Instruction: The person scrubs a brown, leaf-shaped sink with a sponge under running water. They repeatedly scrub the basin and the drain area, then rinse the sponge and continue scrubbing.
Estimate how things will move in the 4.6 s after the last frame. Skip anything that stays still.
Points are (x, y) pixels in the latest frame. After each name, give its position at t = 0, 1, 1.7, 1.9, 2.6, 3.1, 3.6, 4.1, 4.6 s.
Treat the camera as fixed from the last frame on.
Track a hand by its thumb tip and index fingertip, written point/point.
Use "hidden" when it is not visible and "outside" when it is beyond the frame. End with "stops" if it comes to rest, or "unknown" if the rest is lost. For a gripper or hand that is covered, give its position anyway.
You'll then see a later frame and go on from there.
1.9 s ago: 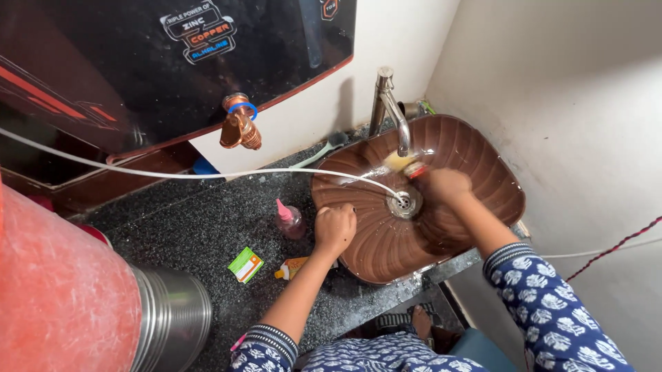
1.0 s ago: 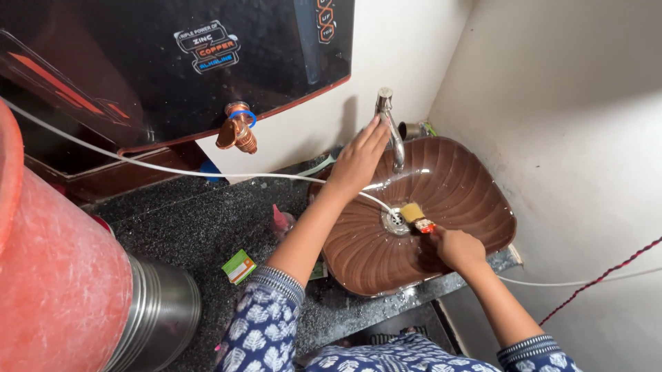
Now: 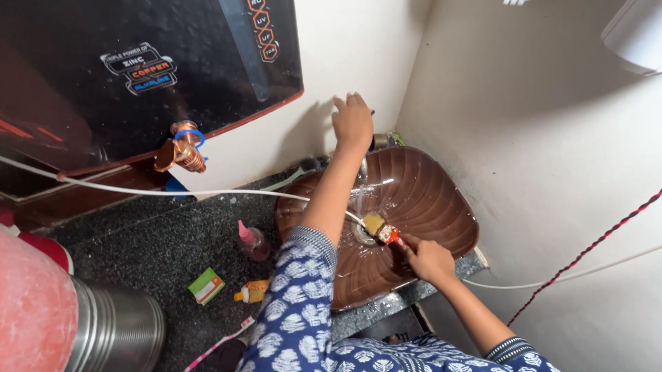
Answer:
paintbrush with orange handle: (388, 235) (394, 229) (376, 203) (373, 196) (390, 203) (412, 260) (333, 213) (323, 213) (397, 272)
chrome faucet handle: (361, 112) (348, 105) stops
left hand: (363, 111)/(353, 92) (388, 174)/(387, 186) (318, 249)/(323, 245) (313, 252)/(318, 248) (313, 254)/(315, 254) (308, 253)/(316, 254) (309, 253)/(312, 260) (305, 252)/(310, 258) (299, 249)/(307, 248)
right hand: (405, 247)/(403, 234) (410, 242)/(409, 230) (389, 219)/(389, 207) (385, 205)/(387, 201) (399, 220)/(403, 212) (408, 261)/(428, 263) (345, 229)/(344, 220) (336, 228)/(333, 218) (420, 269)/(412, 264)

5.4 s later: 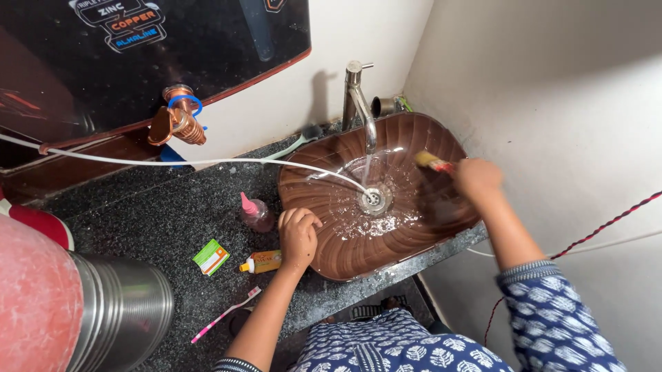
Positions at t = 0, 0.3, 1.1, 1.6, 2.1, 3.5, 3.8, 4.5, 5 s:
paintbrush with orange handle: (442, 166) (421, 183) (339, 220) (351, 225) (396, 188) (379, 194) (385, 204) (394, 172) (431, 211)
left hand: (309, 221)/(316, 226) (311, 220)/(318, 224) (334, 214)/(339, 207) (341, 212)/(349, 214) (381, 176)/(391, 180) (380, 203)/(388, 182) (386, 213)/(396, 190) (323, 224)/(329, 218) (318, 225)/(325, 220)
right hand: (451, 174)/(462, 175) (438, 192)/(440, 191) (369, 152)/(364, 150) (356, 142)/(364, 148) (379, 139)/(369, 146) (397, 186)/(383, 213) (395, 211)/(388, 222) (410, 189)/(403, 178) (440, 219)/(445, 220)

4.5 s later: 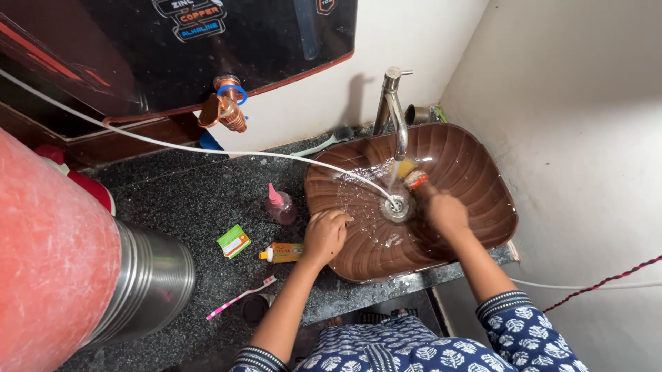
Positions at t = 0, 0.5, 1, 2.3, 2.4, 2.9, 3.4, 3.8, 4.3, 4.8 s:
paintbrush with orange handle: (417, 181) (450, 224) (363, 211) (421, 195) (421, 195) (422, 196) (408, 196) (400, 198) (404, 194) (431, 210)
left hand: (341, 223)/(348, 218) (336, 223)/(344, 220) (335, 228)/(339, 223) (338, 233)/(333, 233) (337, 233)/(334, 233) (341, 231)/(338, 230) stops
right hand: (431, 200)/(426, 188) (458, 233)/(463, 234) (371, 231)/(375, 228) (429, 204)/(433, 205) (427, 208)/(431, 207) (426, 214)/(432, 202) (415, 206)/(420, 204) (411, 212)/(412, 203) (415, 207)/(415, 197) (434, 212)/(441, 216)

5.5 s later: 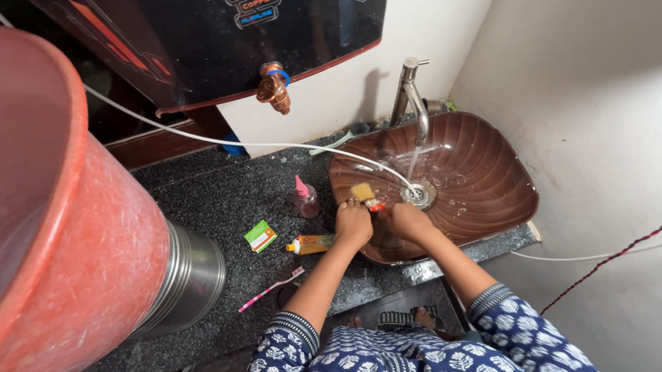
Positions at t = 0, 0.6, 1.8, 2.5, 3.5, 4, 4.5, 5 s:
paintbrush with orange handle: (374, 206) (366, 200) (452, 204) (449, 199) (374, 181) (464, 226) (456, 192) (432, 170)
left hand: (364, 218)/(362, 213) (374, 208)/(369, 190) (434, 156)/(437, 164) (371, 240)/(362, 240) (361, 194)/(360, 185) (374, 199)/(362, 183) (366, 209)/(352, 199) (362, 209)/(351, 201)
right hand: (386, 216)/(392, 220) (377, 210)/(378, 211) (471, 218)/(470, 205) (468, 209)/(471, 201) (392, 189)/(394, 187) (470, 230)/(485, 227) (468, 198)/(482, 207) (437, 180)/(443, 187)

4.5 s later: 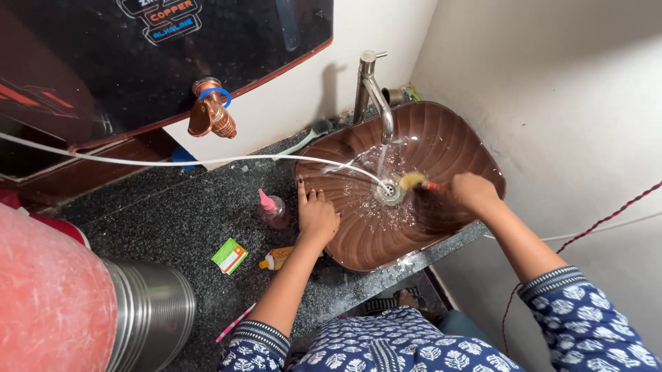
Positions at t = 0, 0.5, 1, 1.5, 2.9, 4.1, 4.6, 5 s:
paintbrush with orange handle: (428, 185) (402, 164) (410, 227) (358, 212) (443, 168) (357, 212) (429, 158) (401, 150)
left hand: (339, 214)/(324, 204) (335, 214)/(323, 206) (336, 213)/(323, 206) (335, 211)/(324, 192) (334, 209)/(329, 209) (339, 195)/(338, 195) (329, 202)/(338, 196) (329, 201)/(338, 194)
right hand: (440, 190)/(455, 197) (409, 174)/(415, 181) (424, 232)/(430, 232) (373, 230)/(378, 227) (448, 175)/(458, 181) (372, 218)/(378, 219) (443, 166)/(459, 164) (415, 160)/(423, 164)

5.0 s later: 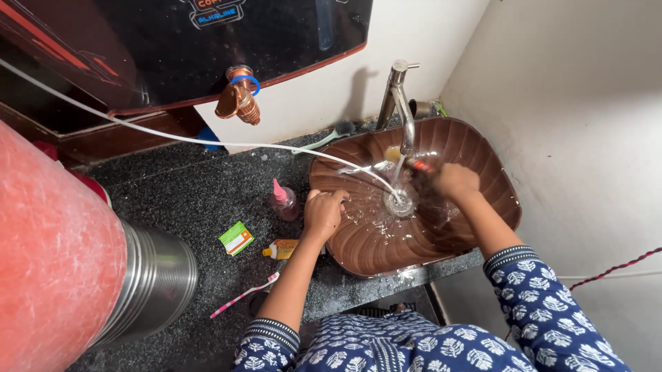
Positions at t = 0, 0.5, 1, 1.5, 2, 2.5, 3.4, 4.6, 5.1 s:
paintbrush with orange handle: (416, 163) (461, 174) (413, 230) (445, 226) (452, 232) (449, 203) (410, 196) (381, 208) (396, 196)
left hand: (336, 201)/(347, 196) (339, 201)/(349, 198) (340, 201)/(350, 197) (374, 173)/(385, 166) (412, 160)/(418, 155) (410, 169)/(407, 182) (404, 209)/(409, 199) (375, 228)/(374, 215) (392, 213)/(391, 200)
right hand: (429, 175)/(436, 180) (479, 186)/(484, 188) (427, 238)/(439, 247) (463, 238)/(469, 248) (470, 246)/(465, 246) (466, 216)/(460, 231) (414, 206)/(415, 221) (375, 132)/(382, 154) (422, 171)/(413, 174)

